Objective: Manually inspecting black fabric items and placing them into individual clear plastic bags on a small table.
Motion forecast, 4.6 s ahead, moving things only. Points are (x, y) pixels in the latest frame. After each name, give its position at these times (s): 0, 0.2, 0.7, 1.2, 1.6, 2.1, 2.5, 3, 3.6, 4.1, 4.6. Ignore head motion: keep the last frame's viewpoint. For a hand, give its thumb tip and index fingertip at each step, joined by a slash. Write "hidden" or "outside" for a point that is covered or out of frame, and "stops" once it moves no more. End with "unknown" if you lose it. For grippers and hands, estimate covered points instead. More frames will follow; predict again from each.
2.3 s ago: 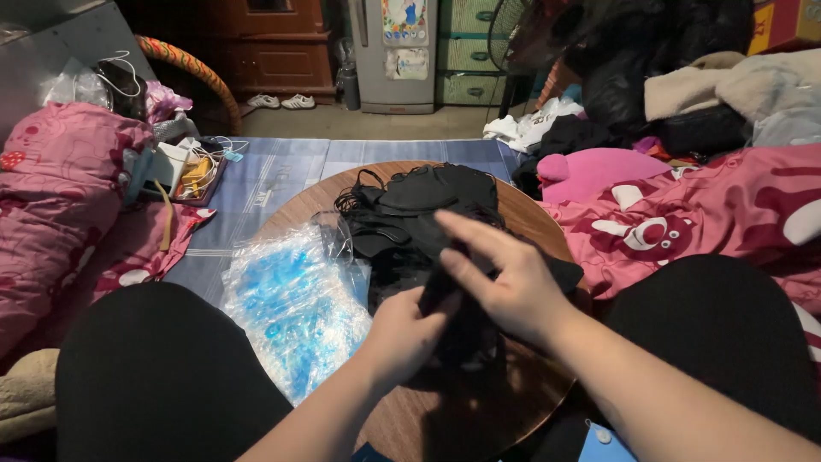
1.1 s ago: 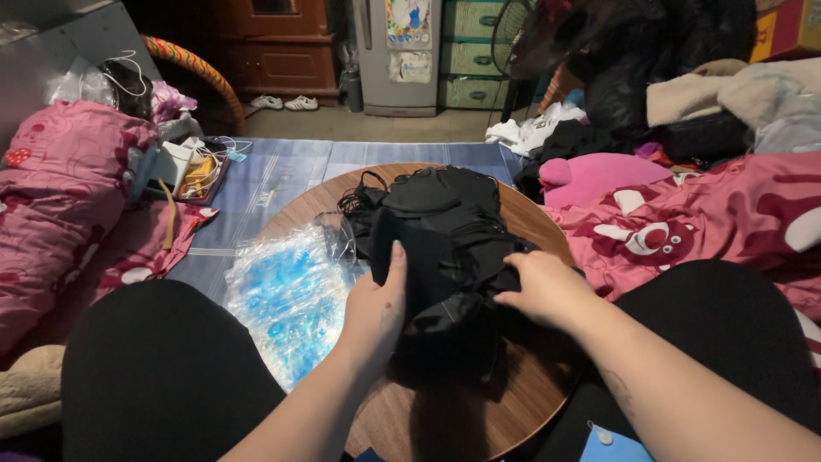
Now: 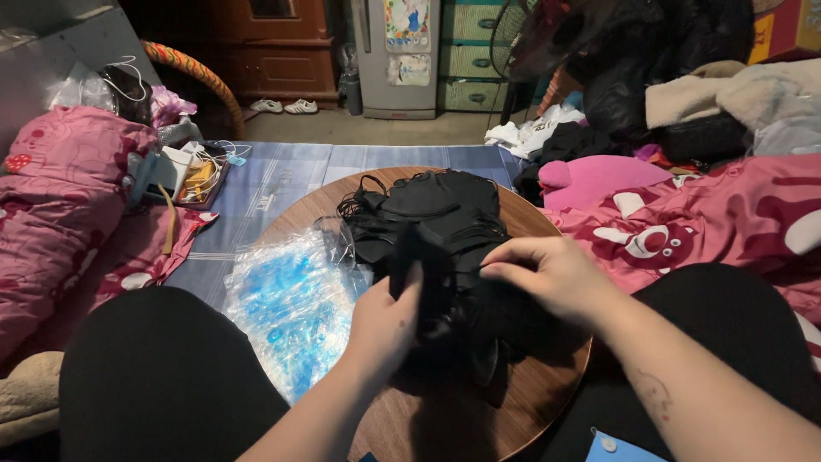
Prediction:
stack of black fabric masks: (418, 276) (429, 275) (425, 272) (407, 262) (435, 284) (451, 290) (453, 291) (458, 311) (449, 290) (405, 267) (400, 263)
black fabric mask: (503, 312) (488, 320) (474, 305) (466, 269) (461, 280) hidden hidden hidden hidden hidden hidden
left hand: (420, 264)/(425, 303) (436, 276)/(441, 318) (433, 276)/(439, 313) (418, 262)/(435, 286) (435, 267)/(461, 302) (458, 283)/(467, 316) (461, 295)/(465, 322) (450, 329)/(460, 336) (445, 284)/(442, 333) (392, 242)/(404, 290) (382, 246)/(397, 288)
right hand: (495, 272)/(485, 271) (484, 290)/(480, 287) (477, 289)/(486, 252) (490, 247)/(481, 252) (476, 264)/(469, 233) (470, 271)/(457, 244) (468, 272)/(459, 249) (452, 275)/(438, 241) (463, 277)/(455, 236) (481, 275)/(482, 244) (518, 311)/(528, 263)

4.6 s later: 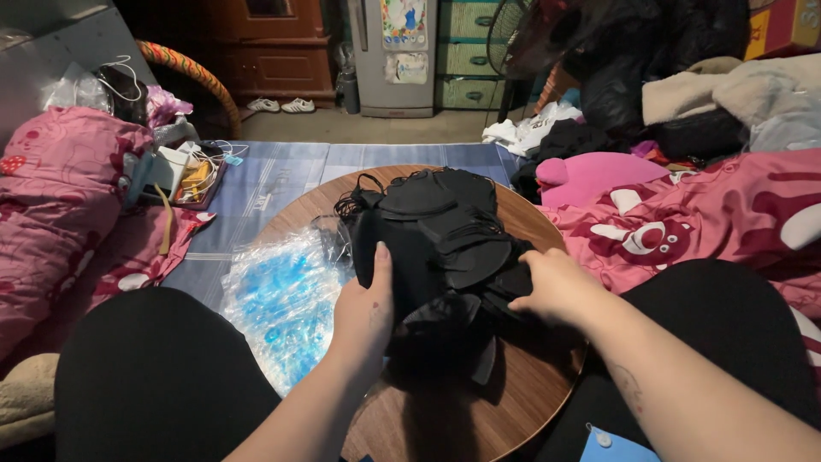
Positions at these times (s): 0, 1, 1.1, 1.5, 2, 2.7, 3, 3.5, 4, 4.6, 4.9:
stack of black fabric masks: (398, 261) (401, 262) (402, 262) (416, 271) (432, 276) (403, 261) (434, 279) (446, 282) (456, 300) (446, 290) (407, 268)
black fabric mask: (516, 289) (515, 290) (515, 287) (484, 316) (471, 317) (455, 250) (456, 280) hidden hidden hidden hidden
left hand: (379, 243)/(394, 286) (384, 242)/(398, 282) (386, 244)/(400, 281) (424, 262)/(426, 295) (444, 288)/(440, 307) (410, 245)/(446, 283) (436, 262)/(460, 299) (453, 282)/(457, 312) (460, 307)/(461, 330) (446, 280)/(457, 327) (399, 241)/(411, 289)
right hand: (516, 308)/(525, 260) (524, 289)/(523, 278) (525, 276)/(520, 275) (471, 283)/(465, 277) (468, 290)/(467, 278) (490, 238)/(487, 225) (467, 259)/(463, 246) (468, 261)/(464, 249) (457, 270)/(448, 220) (452, 282)/(442, 226) (471, 274)/(470, 234)

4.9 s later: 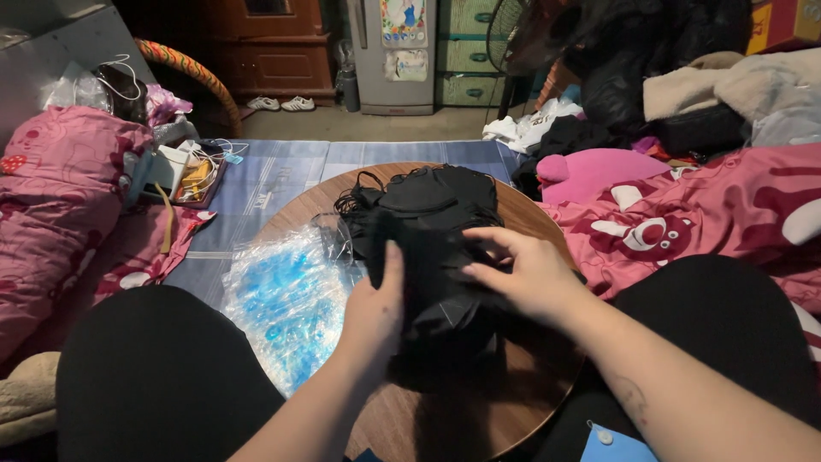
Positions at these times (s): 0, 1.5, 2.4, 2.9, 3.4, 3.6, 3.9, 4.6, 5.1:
stack of black fabric masks: (405, 267) (399, 261) (399, 262) (421, 269) (394, 257) (405, 261) (430, 273) (446, 288) (444, 311)
black fabric mask: hidden (494, 268) (492, 263) (467, 306) (449, 264) (451, 263) (447, 273) hidden hidden
left hand: (397, 239)/(410, 287) (378, 240)/(404, 287) (379, 243)/(399, 287) (441, 283)/(434, 305) (403, 256)/(429, 278) (417, 253)/(449, 290) (437, 268)/(456, 291) (447, 289)/(454, 316) (442, 302)/(443, 329)
right hand: (470, 272)/(469, 232) (486, 276)/(478, 267) (501, 224)/(491, 216) (461, 270)/(461, 262) (480, 256)/(480, 247) (479, 249)/(474, 242) (463, 261)/(454, 253) (457, 251)/(457, 212) (429, 293)/(417, 263)

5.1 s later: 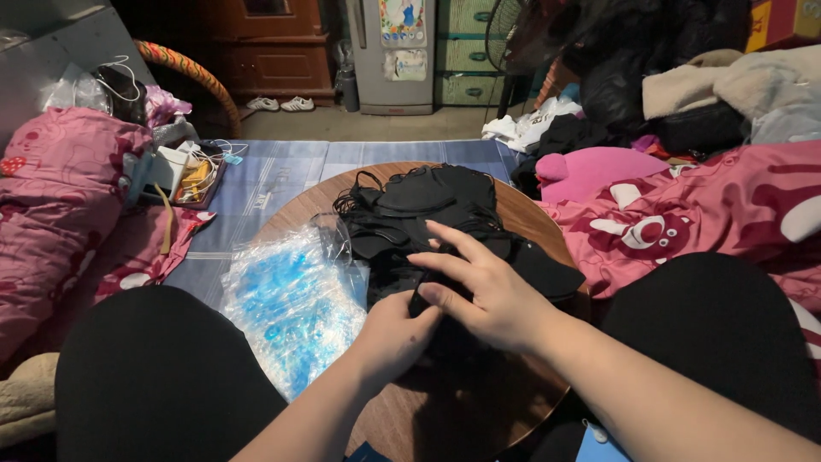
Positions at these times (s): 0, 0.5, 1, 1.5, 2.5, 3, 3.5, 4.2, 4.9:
stack of black fabric masks: (443, 311) (419, 273) (385, 256) (393, 260) (395, 260) (396, 261) (396, 261) (407, 269) (381, 260)
black fabric mask: hidden hidden (477, 262) (477, 262) (477, 262) (477, 262) (479, 263) (472, 309) (442, 270)
left hand: (441, 301)/(442, 329) (407, 246)/(425, 297) (361, 234)/(386, 275) (371, 239)/(396, 287) (378, 239)/(402, 291) (379, 239)/(403, 290) (381, 240)/(403, 291) (407, 249)/(415, 301) (389, 255)/(403, 282)
right hand: (427, 293)/(415, 262) (449, 283)/(453, 221) (482, 294)/(480, 262) (482, 283)/(480, 267) (481, 284)/(479, 266) (476, 287)/(480, 259) (484, 272)/(482, 257) (462, 273)/(456, 261) (467, 256)/(476, 254)

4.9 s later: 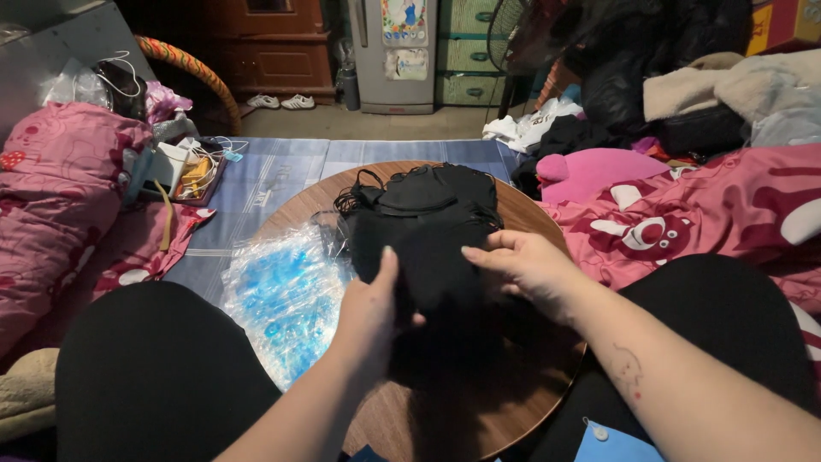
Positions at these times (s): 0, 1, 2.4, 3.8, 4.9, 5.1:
stack of black fabric masks: (382, 257) (437, 274) (432, 281) (391, 258) (394, 263) (367, 254)
black fabric mask: hidden hidden hidden (475, 257) (451, 284) (432, 255)
left hand: (390, 252)/(404, 279) (445, 275)/(457, 294) (427, 256)/(440, 302) (376, 233)/(392, 274) (405, 254)/(408, 285) (381, 245)/(383, 273)
right hand: (467, 253)/(477, 252) (468, 254)/(459, 245) (449, 265)/(447, 215) (485, 266)/(481, 258) (470, 269)/(481, 236) (464, 263)/(477, 237)

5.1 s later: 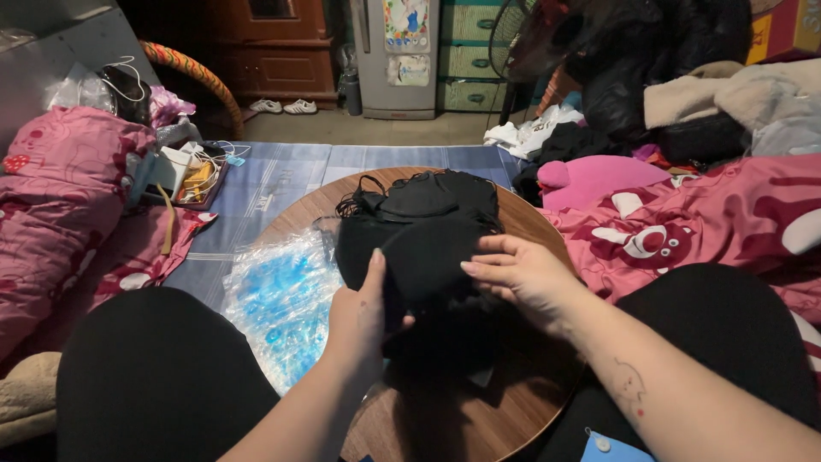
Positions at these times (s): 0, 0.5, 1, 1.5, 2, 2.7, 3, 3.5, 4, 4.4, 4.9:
stack of black fabric masks: (368, 259) (420, 278) (439, 281) (439, 283) (441, 310) (411, 272) (457, 300) (479, 276) (475, 276) (474, 280) (475, 288)
black fabric mask: (432, 261) (452, 272) hidden hidden hidden hidden hidden hidden hidden hidden hidden
clear plastic bag with blue print: (287, 311) (287, 311) (287, 311) (287, 311) (287, 311) (287, 311) (287, 311) (299, 316) (299, 318) (296, 317) (302, 327)
left hand: (381, 251)/(383, 278) (427, 262)/(451, 300) (443, 276)/(455, 300) (443, 278)/(451, 304) (447, 306)/(444, 329) (397, 238)/(402, 279) (469, 293)/(456, 329) (359, 303)/(319, 320) (319, 321)/(312, 327) (313, 311)/(298, 319) (326, 290)/(319, 313)
right hand: (464, 268)/(477, 242) (475, 252)/(466, 237) (465, 260)/(454, 247) (464, 261)/(453, 248) (444, 284)/(420, 267) (469, 291)/(462, 263) (457, 271)/(448, 280) (492, 230)/(485, 244) (480, 232)/(479, 247) (477, 237)/(476, 253) (472, 242)/(470, 260)

